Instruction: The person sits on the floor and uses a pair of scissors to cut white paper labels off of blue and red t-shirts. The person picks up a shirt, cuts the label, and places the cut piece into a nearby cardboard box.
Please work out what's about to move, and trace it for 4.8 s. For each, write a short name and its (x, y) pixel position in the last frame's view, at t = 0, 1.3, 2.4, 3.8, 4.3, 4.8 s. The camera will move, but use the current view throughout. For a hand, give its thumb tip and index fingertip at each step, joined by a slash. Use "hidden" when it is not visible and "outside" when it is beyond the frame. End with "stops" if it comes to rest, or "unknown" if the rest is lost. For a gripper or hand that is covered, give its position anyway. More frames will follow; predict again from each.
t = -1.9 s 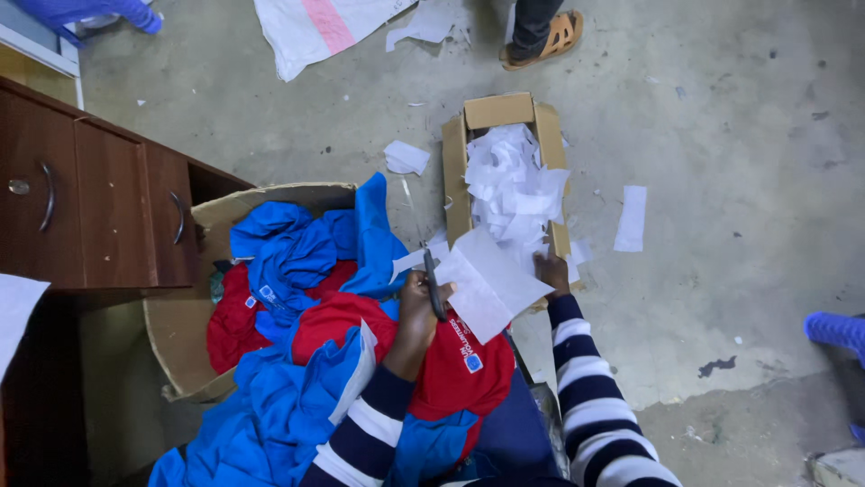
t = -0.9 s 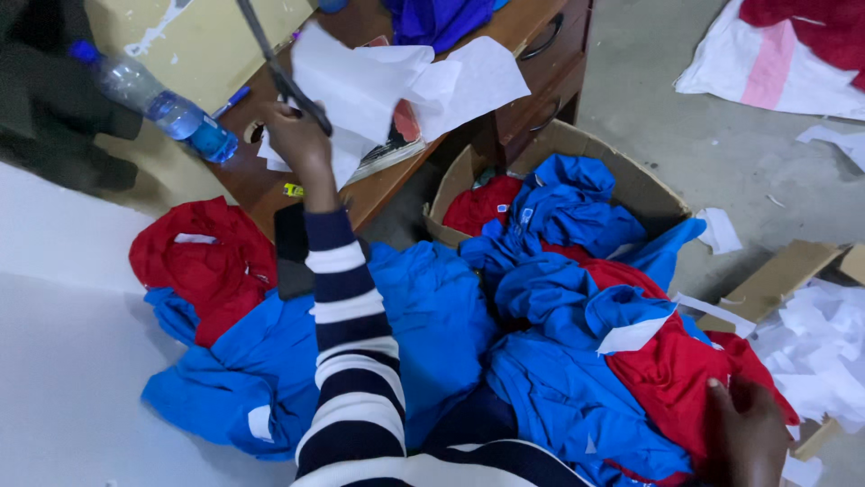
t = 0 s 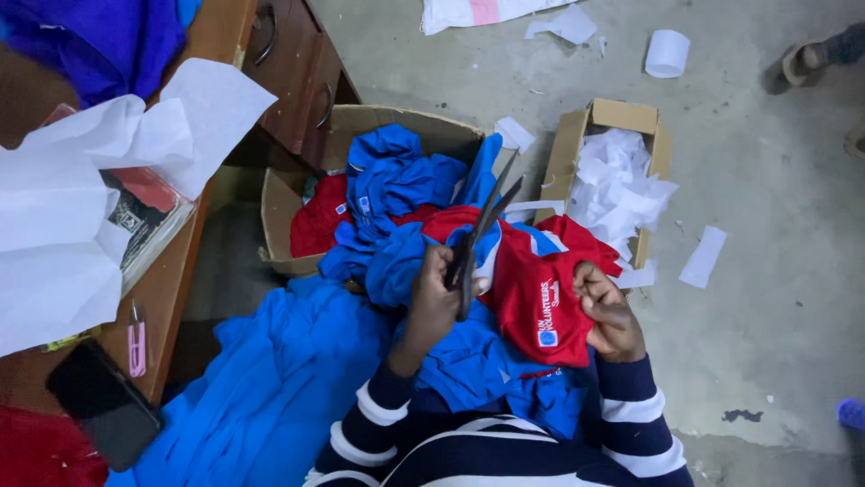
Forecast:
black-handled scissors: (472, 243) (411, 252) (509, 328) (478, 356) (484, 364) (482, 371)
blue t-shirt: (412, 264) (461, 269) (459, 266) (454, 282) (447, 288) (448, 298)
red t-shirt with logo: (541, 287) (540, 266) stops
small white paper scrap: (487, 264) (556, 260) (560, 245) (529, 304) (533, 308) (530, 328)
left hand: (486, 285)/(456, 264) (446, 288)/(426, 278) (505, 384)/(495, 359) (462, 420)/(449, 401) (474, 427)/(460, 411) (477, 425)/(464, 400)
right hand: (587, 301)/(580, 286) (552, 304)/(562, 324) (559, 289)/(570, 280) (544, 293)/(542, 299) (539, 316)/(539, 317) (533, 339)/(530, 334)

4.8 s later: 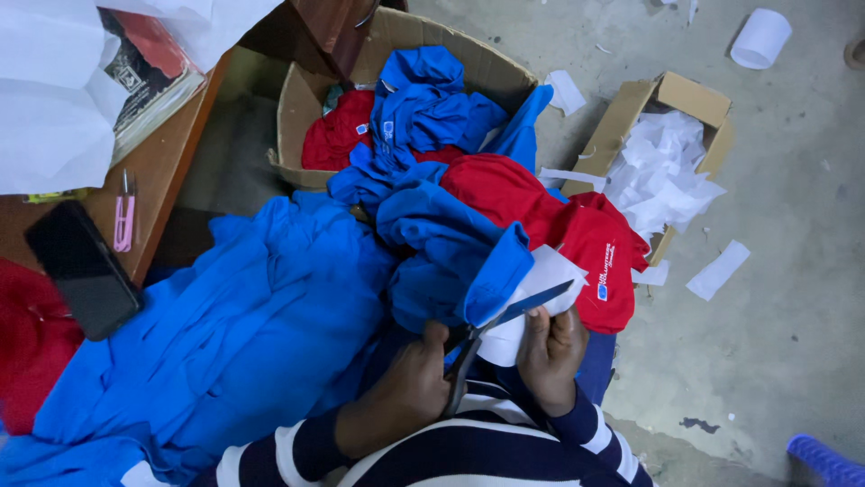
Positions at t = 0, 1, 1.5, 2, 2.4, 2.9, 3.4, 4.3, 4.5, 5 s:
black-handled scissors: (476, 333) (461, 311) (420, 201) (442, 218) (245, 316) outside (177, 288) (497, 240) (564, 252) (507, 224)
blue t-shirt: (457, 250) (437, 246) (448, 256) (457, 227) (467, 188) (139, 423) (56, 412) stops
red t-shirt with logo: (561, 230) (561, 230) (561, 230) (561, 230) (561, 230) (561, 230) (561, 230) (561, 230) (558, 233) (517, 216)
small white paper scrap: (534, 300) (485, 305) (494, 357) (470, 329) (532, 298) (396, 414) (550, 281) hidden hidden hidden
left hand: (457, 385)/(450, 357) (432, 366)/(420, 342) (438, 254)/(402, 233) (457, 265)/(437, 229) (424, 268)/(410, 242) outside (164, 289)/(163, 305) (505, 290)/(488, 269) (562, 302)/(540, 274) (516, 281)/(502, 253)
right hand: (541, 315)/(537, 308) (486, 318)/(485, 321) (517, 306)/(525, 313) (462, 286)/(502, 234) (473, 240)/(490, 242) (315, 435)/(320, 448) (573, 225)/(561, 233) (637, 248)/(633, 252) (612, 271)/(617, 280) (560, 265)/(552, 244)

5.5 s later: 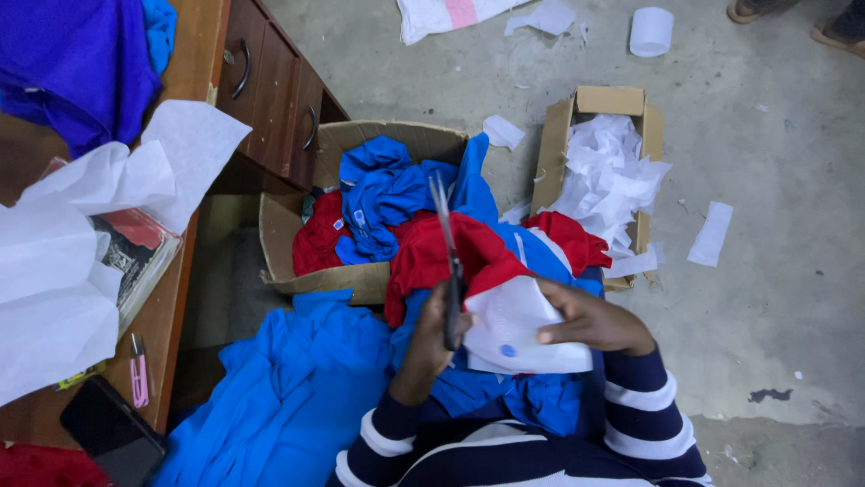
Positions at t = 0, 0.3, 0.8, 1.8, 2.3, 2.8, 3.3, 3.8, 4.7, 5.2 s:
black-handled scissors: (451, 264) (483, 274) (434, 238) (529, 283) (476, 350) (492, 355) (498, 354) (506, 351) (502, 336) (498, 330)
red t-shirt with logo: (453, 257) (451, 256) (430, 247) (449, 253) (457, 249) (461, 253) (453, 262) (461, 264) (469, 260) (470, 260)
white paper piece: (524, 329) (525, 311) (502, 285) (511, 253) (564, 244) (557, 249) (555, 275) (567, 290) (561, 310) (552, 315)
left hand: (478, 328)/(465, 303) (471, 322)/(455, 299) (479, 281)/(450, 259) (496, 328)/(492, 303) (483, 402)/(478, 406) (490, 409)/(480, 399) (492, 407)/(478, 389) (510, 408)/(487, 385) (498, 389)/(486, 371) (506, 386)/(489, 373)
right hand: (530, 336)/(508, 287) (546, 325)/(532, 272) (530, 317)/(540, 255) (507, 334)/(509, 302) (549, 266)/(576, 245) (534, 281)/(561, 252) (525, 313)/(542, 281) (535, 339)/(525, 326) (531, 351)/(528, 337) (519, 344)/(500, 346)

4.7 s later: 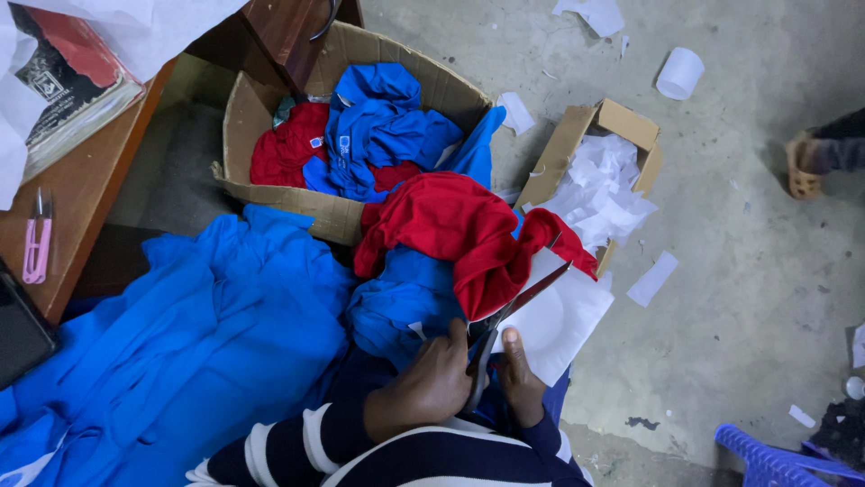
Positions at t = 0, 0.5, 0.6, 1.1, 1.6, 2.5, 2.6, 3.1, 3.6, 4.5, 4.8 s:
black-handled scissors: (492, 325) (488, 318) (486, 315) (470, 222) (520, 220) (567, 206) (560, 202) (575, 207) (583, 203) (491, 185) outside
red t-shirt with logo: (462, 233) (459, 231) (459, 231) (425, 215) (441, 217) stops
white paper piece: (557, 318) (538, 317) (531, 313) (519, 287) (525, 284) (588, 264) (583, 260) (602, 246) (600, 242) (515, 227) (108, 114)
left hand: (472, 376)/(464, 355) (480, 375)/(466, 356) (477, 375)/(465, 356) (471, 275)/(454, 249) (525, 272)/(498, 251) (573, 244)/(551, 231) (571, 241)/(550, 231) (578, 246)/(556, 232) (587, 244)/(560, 230) (499, 246)/(467, 229) (93, 150)/(55, 176)
right hand: (511, 347)/(517, 333) (497, 335)/(475, 330) (494, 335)/(471, 326) (494, 318)/(487, 305) (545, 301)/(573, 281) (603, 304)/(624, 257) (591, 306)/(615, 256) (637, 235)/(646, 240) (654, 237)/(676, 222) (517, 283)/(512, 261) (465, 287)/(469, 254)

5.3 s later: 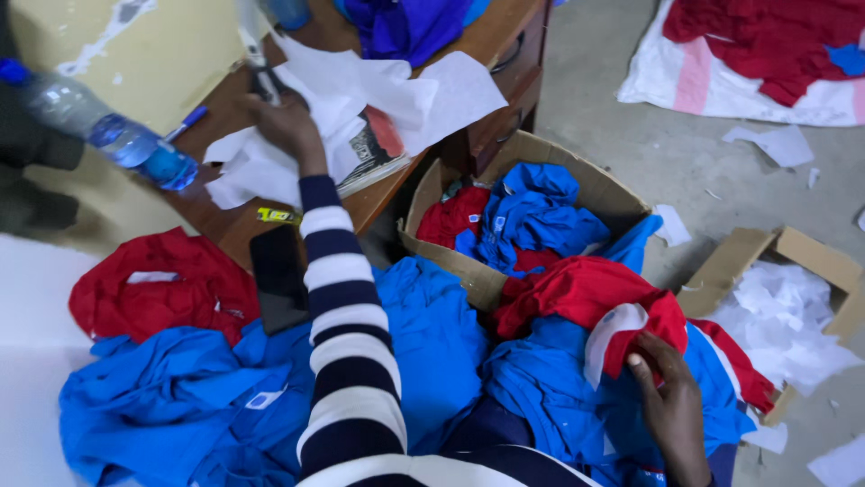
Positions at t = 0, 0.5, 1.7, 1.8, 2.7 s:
black-handled scissors: (258, 61) (586, 270) (663, 348) (632, 331) (624, 447)
red t-shirt with logo: (595, 300) (613, 325) (607, 313) (609, 312) (617, 315)
white paper piece: (331, 84) (367, 119) stops
left hand: (274, 90)/(240, 83) (571, 282)/(577, 294) (668, 403)/(639, 374) (652, 380)/(628, 352) (591, 485)/(587, 463)
right hand: (636, 365)/(640, 345) (660, 370)/(669, 362) (700, 392)/(698, 398) (684, 401)/(700, 390) (756, 396)/(749, 417)

